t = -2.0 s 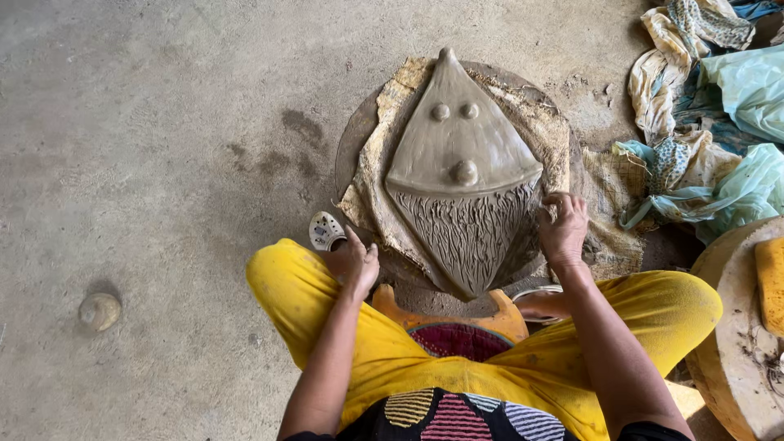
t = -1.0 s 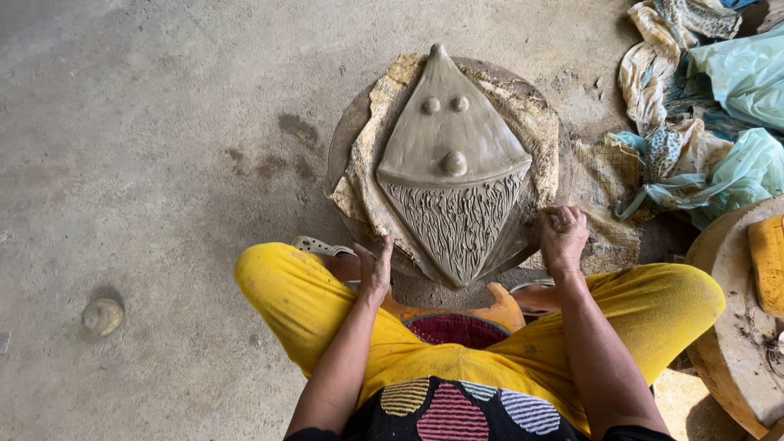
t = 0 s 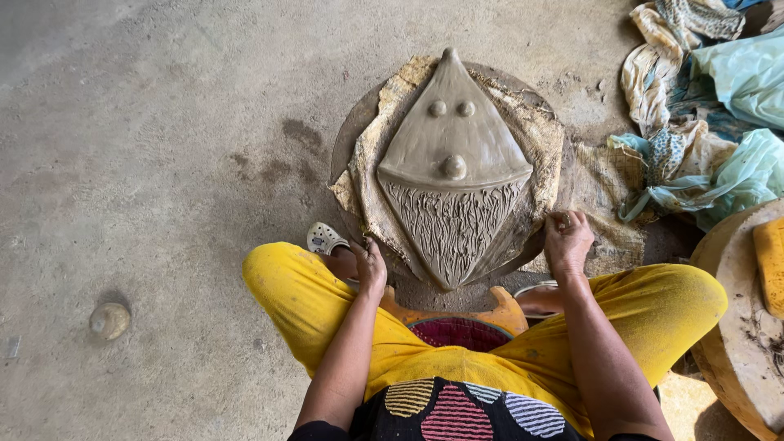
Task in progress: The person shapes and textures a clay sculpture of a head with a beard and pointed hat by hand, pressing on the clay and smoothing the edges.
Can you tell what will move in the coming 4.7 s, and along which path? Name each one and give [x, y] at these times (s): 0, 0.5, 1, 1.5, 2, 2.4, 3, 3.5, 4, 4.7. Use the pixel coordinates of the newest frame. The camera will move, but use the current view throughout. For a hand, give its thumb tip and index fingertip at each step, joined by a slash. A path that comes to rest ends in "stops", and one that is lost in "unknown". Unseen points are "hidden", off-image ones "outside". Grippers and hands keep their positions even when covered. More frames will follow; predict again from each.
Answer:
clay head sculpture on round turntable: [453, 175] [454, 175] [452, 174] [450, 173] [455, 172] [455, 172] [455, 170] [457, 163] stops
left hand: [371, 238]/[349, 239] [370, 234]/[352, 233] [358, 232]/[357, 237] [353, 231]/[356, 237] [351, 230]/[352, 241] [349, 235]/[350, 241] [354, 234]/[355, 246] [369, 237]/[368, 238] [437, 287]/[401, 262] [415, 281]/[402, 270]
right hand: [548, 219]/[549, 218] [550, 220]/[553, 218] [555, 220]/[556, 217] [561, 210]/[564, 212] [544, 207]/[545, 207] [506, 165]/[515, 154] [491, 169]/[495, 161] [514, 194]/[514, 192] [593, 217]/[592, 216] [594, 220]/[569, 223]

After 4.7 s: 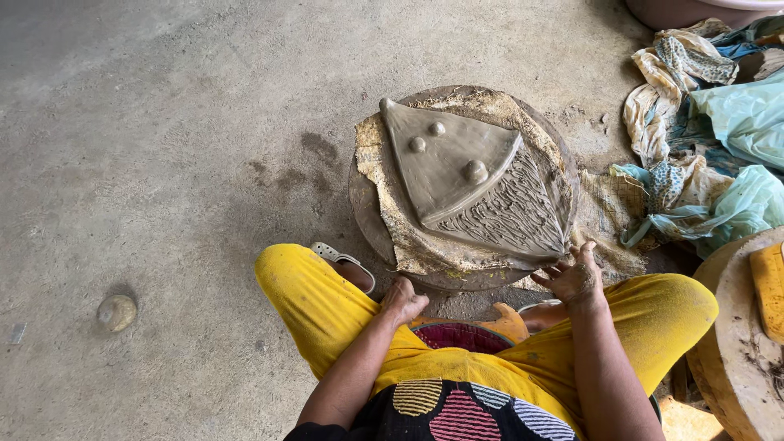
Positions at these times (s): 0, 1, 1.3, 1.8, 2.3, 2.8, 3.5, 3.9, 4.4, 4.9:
left hand: [418, 299]/[406, 287] [378, 267]/[372, 248] [379, 268]/[370, 245] [385, 267]/[365, 246] [388, 267]/[371, 260] [395, 265]/[383, 289] [363, 230]/[362, 214] [373, 230]/[359, 210] [368, 227]/[344, 207] [327, 224]/[318, 220]
right hand: [593, 245]/[569, 249] [580, 236]/[561, 243] [575, 237]/[562, 245] [572, 240]/[558, 252] [569, 237]/[554, 247] [568, 240]/[555, 242] [574, 241]/[555, 245] [576, 240]/[559, 245] [576, 240]/[559, 243] [583, 253]/[590, 250]

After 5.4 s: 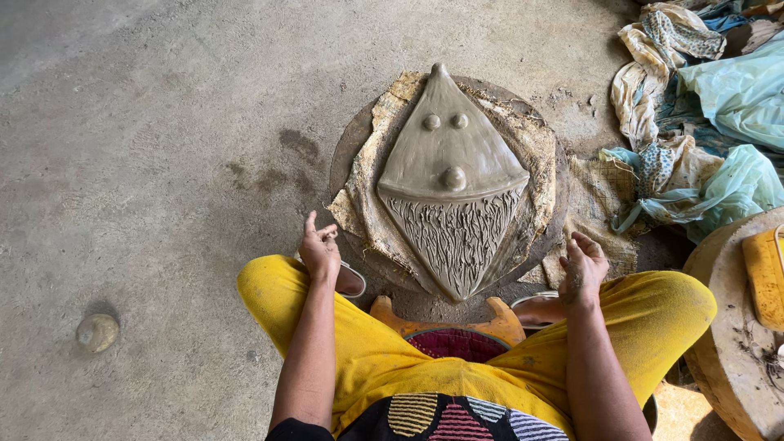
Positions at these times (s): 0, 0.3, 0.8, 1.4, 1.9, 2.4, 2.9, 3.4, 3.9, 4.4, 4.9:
left hand: [322, 229]/[314, 212] [337, 226]/[331, 220] [346, 231]/[329, 217] [334, 220]/[327, 213] [364, 228]/[348, 208] [376, 242]/[338, 212] [363, 232]/[323, 207] [328, 228]/[308, 221] [427, 309]/[424, 295] [406, 288]/[382, 292] [379, 263]/[347, 269]
right hand: [571, 242]/[575, 235] [571, 243]/[574, 235] [555, 242]/[557, 231] [556, 241]/[568, 234] [550, 242]/[559, 236] [551, 225]/[550, 221] [535, 180]/[542, 175] [523, 163]/[536, 165] [524, 177]/[518, 187] [504, 230]/[507, 179] [485, 233]/[470, 194]

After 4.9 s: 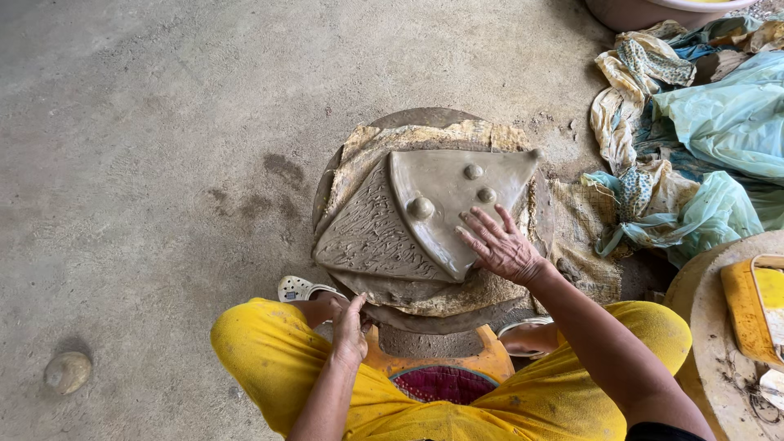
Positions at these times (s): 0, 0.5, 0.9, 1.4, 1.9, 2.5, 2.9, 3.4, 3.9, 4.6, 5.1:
left hand: [365, 297]/[331, 300] [366, 298]/[328, 290] [365, 295]/[325, 287] [364, 296]/[329, 290] [369, 304]/[336, 294] [383, 314]/[350, 302] stops
right hand: [473, 266]/[457, 228] [451, 285]/[438, 246] [479, 262]/[454, 240] [445, 311]/[464, 280] [432, 294]/[468, 275] [434, 288]/[465, 275] [489, 282]/[503, 273] [476, 271]/[505, 254] [486, 268]/[510, 244] [490, 268]/[510, 236] [471, 276]/[506, 234]

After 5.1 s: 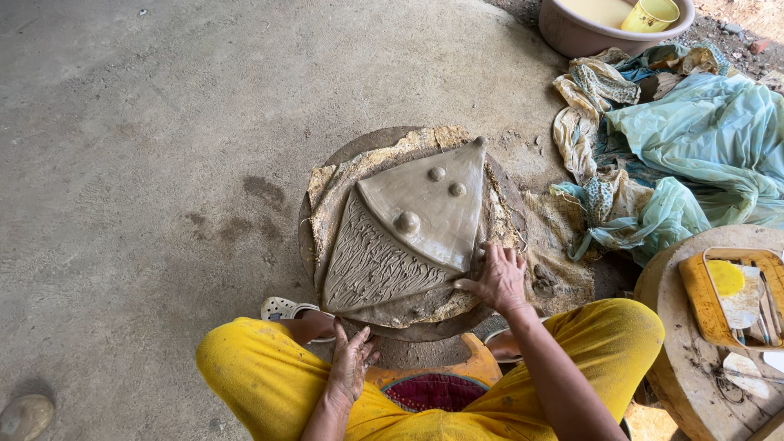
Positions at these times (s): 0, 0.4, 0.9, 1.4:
left hand: [364, 330]/[336, 322] [363, 329]/[334, 322] [360, 327]/[332, 317] [355, 326]/[320, 316]
right hand: [453, 287]/[483, 245] [453, 283]/[486, 245] [461, 283]/[491, 240] [463, 286]/[460, 230]

